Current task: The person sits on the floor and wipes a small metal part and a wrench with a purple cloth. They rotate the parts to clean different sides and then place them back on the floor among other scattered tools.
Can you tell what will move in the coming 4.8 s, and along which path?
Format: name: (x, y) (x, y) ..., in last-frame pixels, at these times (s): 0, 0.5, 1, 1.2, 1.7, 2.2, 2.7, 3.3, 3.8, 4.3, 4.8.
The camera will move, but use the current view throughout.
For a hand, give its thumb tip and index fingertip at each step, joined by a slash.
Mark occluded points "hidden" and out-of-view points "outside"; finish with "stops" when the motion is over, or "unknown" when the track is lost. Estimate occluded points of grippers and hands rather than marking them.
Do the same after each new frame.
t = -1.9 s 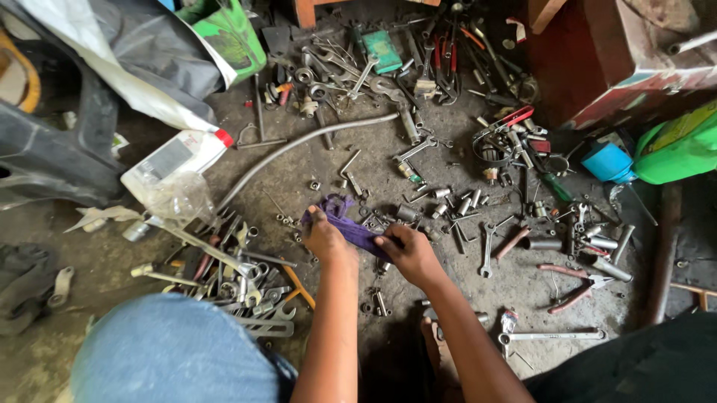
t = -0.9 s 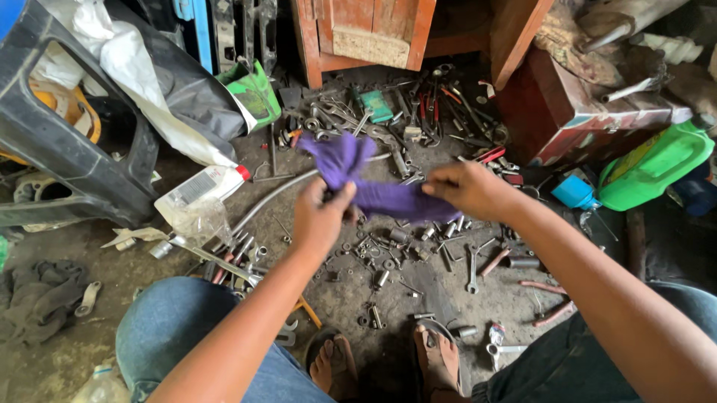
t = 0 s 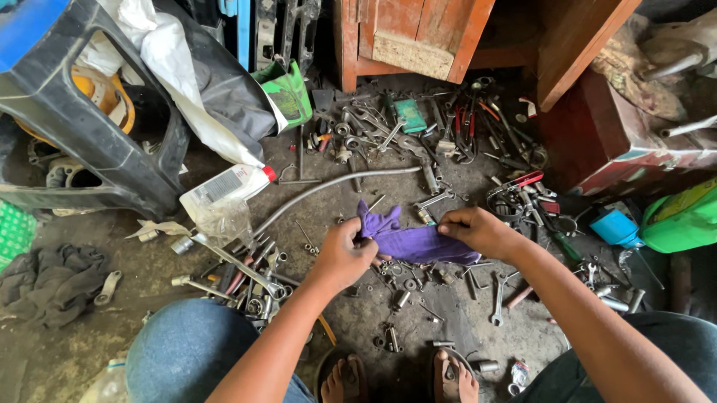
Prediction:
purple cloth: (411, 242) (410, 241) (410, 243) (410, 245) (408, 256) (411, 248) (410, 272) (404, 247) (408, 238) (436, 206) (419, 216)
left hand: (375, 242)/(382, 238) (372, 234)/(376, 230) (364, 224)/(365, 223) (368, 225)/(371, 229) (390, 230)/(388, 232) (382, 236)/(383, 243) (406, 276)/(395, 268) (399, 261)/(391, 260) (376, 231)/(366, 235) (343, 194)/(349, 205) (361, 211)/(366, 221)
right hand: (442, 230)/(441, 231) (434, 232)/(436, 234) (434, 237)/(433, 241) (433, 243)/(433, 247) (426, 250)/(425, 247) (433, 244)/(434, 247) (425, 271)/(422, 263) (430, 251)/(431, 251) (446, 232)/(436, 226) (480, 193)/(475, 192) (489, 185)/(482, 182)

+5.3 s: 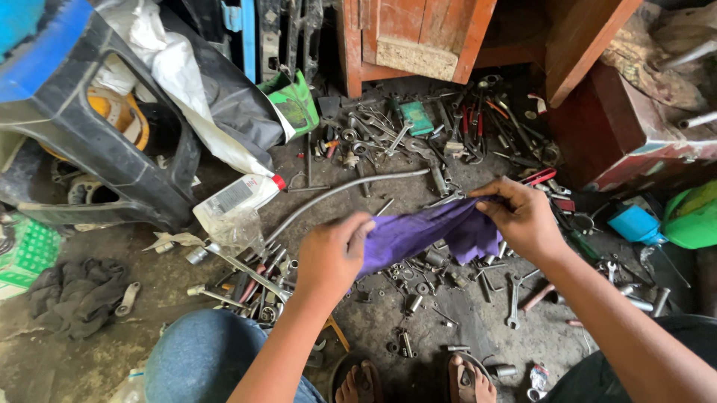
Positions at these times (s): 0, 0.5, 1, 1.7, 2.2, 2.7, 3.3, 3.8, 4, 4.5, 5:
purple cloth: (428, 233) (426, 236) (469, 235) (570, 193) (515, 242) (408, 290) (411, 261) (400, 296) (411, 286) (405, 264) (431, 254)
left hand: (365, 222)/(365, 221) (388, 266)/(393, 271) (410, 281)/(406, 243) (264, 274)/(248, 282) (360, 266)/(347, 247) (412, 305)/(400, 263) (404, 268)/(386, 274) (407, 261)/(408, 255) (408, 264)/(405, 263) (385, 238)/(396, 245) (434, 298)/(434, 277)
right hand: (479, 206)/(474, 196) (487, 207)/(482, 196) (486, 212)/(477, 207) (592, 139)/(587, 151) (506, 195)/(506, 189) (422, 297)/(427, 284) (431, 253)/(433, 246) (405, 260)/(407, 261) (415, 253)/(415, 255) (425, 246)/(427, 237) (425, 264)/(409, 252)

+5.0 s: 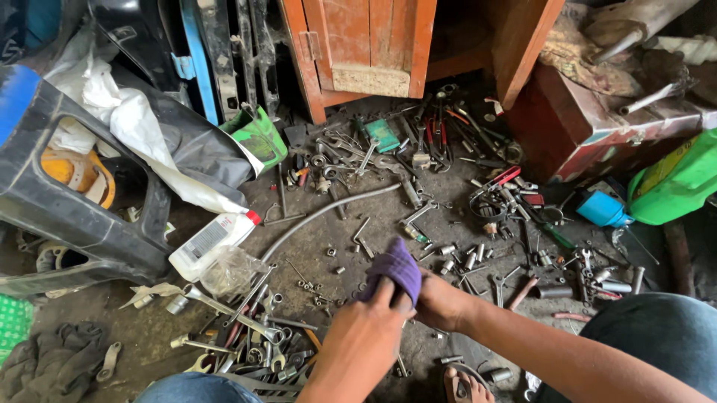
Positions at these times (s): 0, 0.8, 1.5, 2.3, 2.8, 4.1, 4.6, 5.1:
purple cloth: (395, 272) (361, 322) (394, 305) (381, 307) (411, 298) (368, 324) (397, 305) (412, 272)
left hand: (401, 317)/(399, 295) (356, 303)/(357, 290) (378, 294)/(366, 298) (364, 274)/(357, 288) (387, 306)/(366, 259) (369, 272)/(366, 276) (374, 268)/(364, 276) (411, 306)/(409, 287)
right hand: (393, 282)/(377, 272) (407, 252)/(393, 237) (390, 279)/(383, 281) (385, 283)/(386, 293) (401, 252)/(387, 262) (379, 289)/(372, 270) (390, 271)/(378, 283) (404, 223)/(397, 222)

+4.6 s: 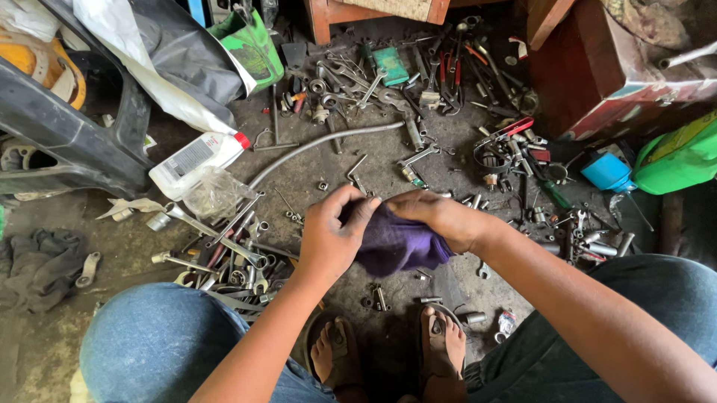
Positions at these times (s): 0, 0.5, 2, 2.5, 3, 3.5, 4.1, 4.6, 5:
purple cloth: (398, 243) (417, 211) (424, 188) (374, 251) (392, 238) (395, 239) (394, 233) (391, 252) (384, 242)
left hand: (378, 201)/(365, 209) (411, 246)/(411, 226) (392, 202)/(381, 192) (361, 228)/(363, 211) (385, 213)/(383, 213) (383, 220)/(378, 214) (369, 215)/(371, 191) (376, 205)/(367, 198) (374, 207)/(368, 207)
right hand: (393, 208)/(379, 220) (417, 156)/(408, 155) (454, 191)/(428, 164) (397, 235)/(381, 216) (396, 219)/(397, 193) (393, 218)/(388, 201) (392, 211)/(393, 194) (390, 197)/(388, 193) (389, 207)/(394, 198)

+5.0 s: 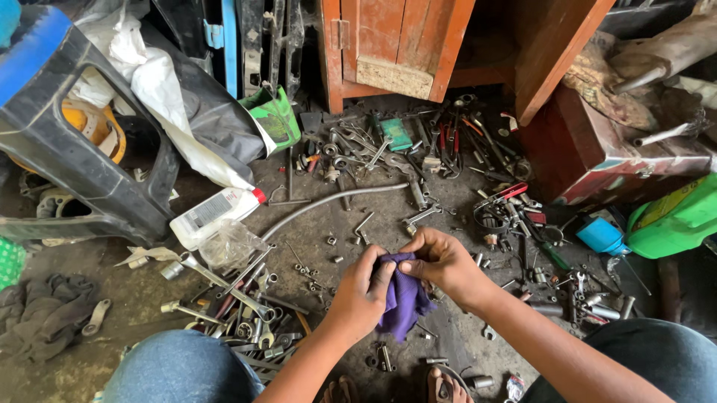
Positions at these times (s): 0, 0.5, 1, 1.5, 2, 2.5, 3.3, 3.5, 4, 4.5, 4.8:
purple cloth: (401, 297) (405, 309) (402, 298) (407, 315) (397, 310) (396, 303) (396, 298) (405, 296) (393, 300) (409, 300) (396, 301)
left hand: (393, 264)/(387, 265) (388, 273)/(387, 255) (395, 272)/(395, 261) (398, 277)/(403, 260) (388, 272)/(393, 268) (391, 265)/(394, 256) (388, 262)/(391, 254) (393, 260)/(396, 248) (380, 258)/(382, 268) (397, 264)/(395, 251) (386, 262)/(387, 263)
right hand: (405, 265)/(409, 257) (416, 263)/(403, 259) (417, 259)/(406, 260) (408, 275)/(410, 274) (407, 286)/(391, 273) (412, 267)/(400, 271) (409, 268)/(399, 267) (410, 262)/(408, 266) (400, 283)/(390, 265) (413, 268)/(406, 268) (404, 285)/(393, 262)

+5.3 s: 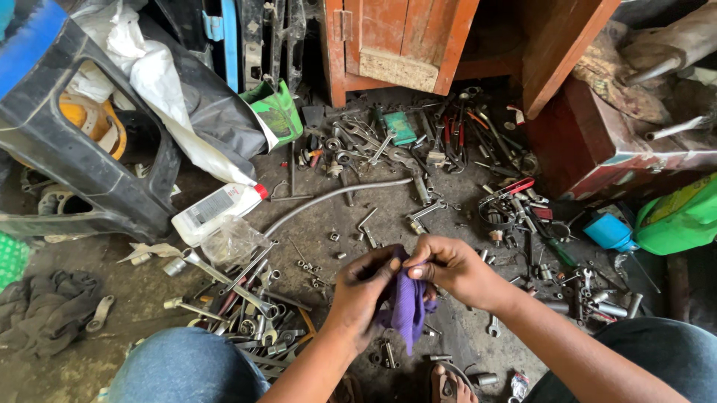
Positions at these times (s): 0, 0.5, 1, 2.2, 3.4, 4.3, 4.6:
purple cloth: (406, 302) (393, 301) (401, 298) (402, 298) (395, 306) (395, 301) (411, 272)
left hand: (395, 261)/(399, 253) (388, 256)/(389, 258) (388, 252)/(390, 251) (392, 256)/(398, 248) (390, 256)/(388, 258) (383, 251)/(382, 256) (385, 243)/(388, 249)
right hand: (412, 271)/(412, 271) (401, 290)/(394, 263) (404, 282)/(395, 261) (408, 278)/(410, 266) (400, 292)/(400, 259) (409, 272)/(409, 263) (434, 231)/(433, 237)

